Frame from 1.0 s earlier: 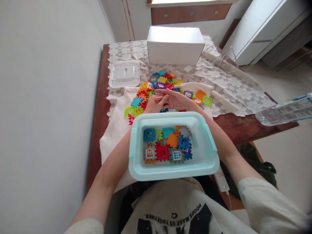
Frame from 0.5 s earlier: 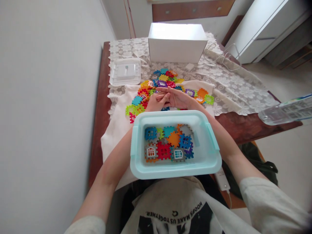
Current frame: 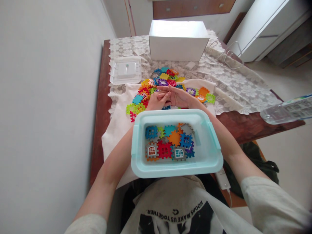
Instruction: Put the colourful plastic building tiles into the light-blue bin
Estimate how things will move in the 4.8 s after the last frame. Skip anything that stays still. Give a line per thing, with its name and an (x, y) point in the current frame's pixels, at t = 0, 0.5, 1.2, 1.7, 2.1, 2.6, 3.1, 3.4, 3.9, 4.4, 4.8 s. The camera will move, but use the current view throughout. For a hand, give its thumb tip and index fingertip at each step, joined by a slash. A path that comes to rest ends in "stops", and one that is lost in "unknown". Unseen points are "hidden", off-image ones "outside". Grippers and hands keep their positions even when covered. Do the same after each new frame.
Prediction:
pair of orange tiles: (202, 94) (202, 94) (202, 94) (202, 94) (199, 91) (200, 94) (201, 94) (197, 96) (192, 99) (209, 95) (166, 133)
left hand: (171, 93)/(172, 97) (171, 93)/(172, 97) (173, 96)/(172, 97) (171, 94)/(171, 96) (173, 94)/(171, 97) (172, 94)/(171, 91) (172, 95)/(172, 98) stops
right hand: (167, 87)/(156, 89) (166, 86)/(157, 91) (165, 87)/(156, 89) (203, 94)/(200, 91) (193, 97)/(197, 90) (205, 90)/(202, 99) (202, 94)/(201, 90) (198, 95)/(200, 90) (194, 99)/(196, 96) (209, 94)/(213, 87) (202, 101)/(204, 96)

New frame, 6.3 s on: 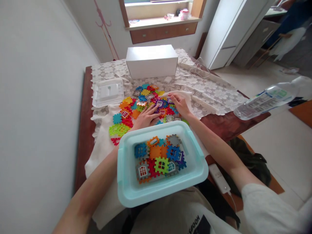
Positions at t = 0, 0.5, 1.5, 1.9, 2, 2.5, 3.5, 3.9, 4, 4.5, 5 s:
purple window tile: (150, 105) (146, 106) (181, 164) stops
orange window tile: hidden hidden hidden (126, 102) (126, 102) (129, 102) (157, 171) stops
left hand: (160, 118)/(162, 114) (148, 110)/(151, 108) (153, 117)/(158, 115) (138, 117)/(128, 105) (139, 116)/(129, 103) (125, 103)/(127, 101) (135, 99)/(144, 98) (148, 116)/(145, 106) (145, 113)/(145, 107) (146, 115)/(149, 110) (138, 104)/(138, 112)
right hand: (171, 95)/(167, 96) (172, 95)/(167, 98) (170, 98)/(168, 100) (174, 98)/(173, 100) (174, 99)/(173, 100) stops

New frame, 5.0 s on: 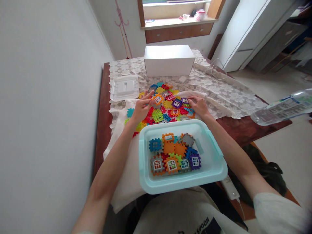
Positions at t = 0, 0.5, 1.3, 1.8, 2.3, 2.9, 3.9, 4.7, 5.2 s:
orange window tile: (158, 99) (188, 134) (179, 141) stops
red four-hole tile: hidden hidden (149, 109) (148, 100) (179, 155) (183, 165) stops
lime green four-hole tile: (157, 115) (157, 115) (157, 115) (157, 115) (155, 112) (153, 110) (180, 124) (176, 138) (176, 138)
blue four-hole tile: hidden hidden hidden hidden hidden hidden hidden (157, 109) (159, 98)
left hand: (157, 100)/(154, 108) (186, 112)/(188, 114) (155, 108)/(150, 96) (158, 98)/(154, 86) (185, 126)/(187, 103) (160, 112)/(155, 97) (188, 119)/(194, 109) (160, 113)/(159, 102) (165, 101)/(171, 99)
right hand: (188, 100)/(187, 100) (188, 100)/(186, 100) (188, 101)/(190, 93) (188, 100)/(190, 93) (188, 101)/(189, 93) (187, 101)/(188, 94) (187, 101)/(186, 97) (184, 103)/(183, 98) (183, 104)/(183, 98)

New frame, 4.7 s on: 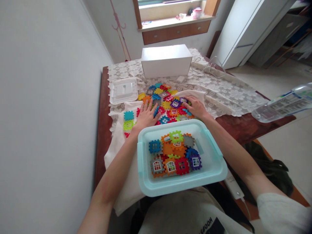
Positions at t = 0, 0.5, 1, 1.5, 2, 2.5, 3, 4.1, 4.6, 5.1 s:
blue four-hole tile: (156, 110) (157, 100) (185, 149) stops
purple window tile: (183, 101) (183, 101) (183, 101) (183, 98) (186, 146) (196, 151) stops
purple window tile: (175, 104) (175, 104) (175, 104) (175, 104) (175, 104) (175, 104) (174, 107) (188, 103) (207, 118) (208, 124)
left hand: (160, 114)/(158, 103) (163, 103)/(169, 100) (179, 130)/(183, 121) (178, 129)/(180, 123) (177, 130)/(178, 127) (177, 129)/(179, 125) stops
right hand: (183, 103)/(182, 98) (182, 104)/(182, 98) (182, 104)/(182, 98) (185, 98)/(185, 97) (194, 104)/(181, 107) (178, 109)/(177, 104) (176, 114)/(173, 107) (191, 93)/(186, 101) (206, 105)/(196, 118) (210, 112)/(201, 124)

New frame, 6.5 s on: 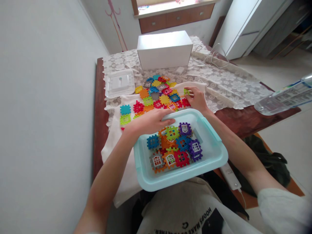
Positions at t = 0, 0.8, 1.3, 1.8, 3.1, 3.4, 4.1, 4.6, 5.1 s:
lime green four-hole tile: (187, 92) (177, 128) (174, 131) stops
orange window tile: (172, 107) (172, 107) (172, 107) (172, 107) (172, 107) (185, 99) (195, 96) (198, 100) (198, 111)
right hand: (184, 94)/(183, 89) (186, 96)/(178, 95) (178, 103)/(175, 97) (180, 101)/(180, 96) (179, 104)/(182, 100) (178, 103)/(183, 99) (199, 87)/(197, 90) (202, 91)/(198, 95) (193, 104)/(191, 107)

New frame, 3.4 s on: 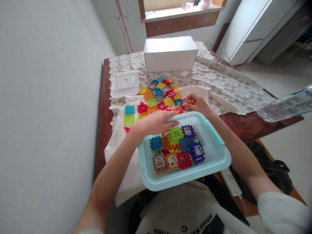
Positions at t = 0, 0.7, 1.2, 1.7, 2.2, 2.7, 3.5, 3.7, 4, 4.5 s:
orange window tile: (189, 102) (200, 100) (203, 103) (203, 114) (200, 114) (197, 116) stops
right hand: (182, 105)/(186, 102) (204, 91)/(202, 94) (207, 95)/(202, 99) (198, 107)/(196, 110) (204, 99)/(200, 113) (202, 88)/(190, 103) (179, 107)/(178, 101) (177, 108)/(178, 98) (178, 108)/(179, 102) (179, 109)/(182, 103)

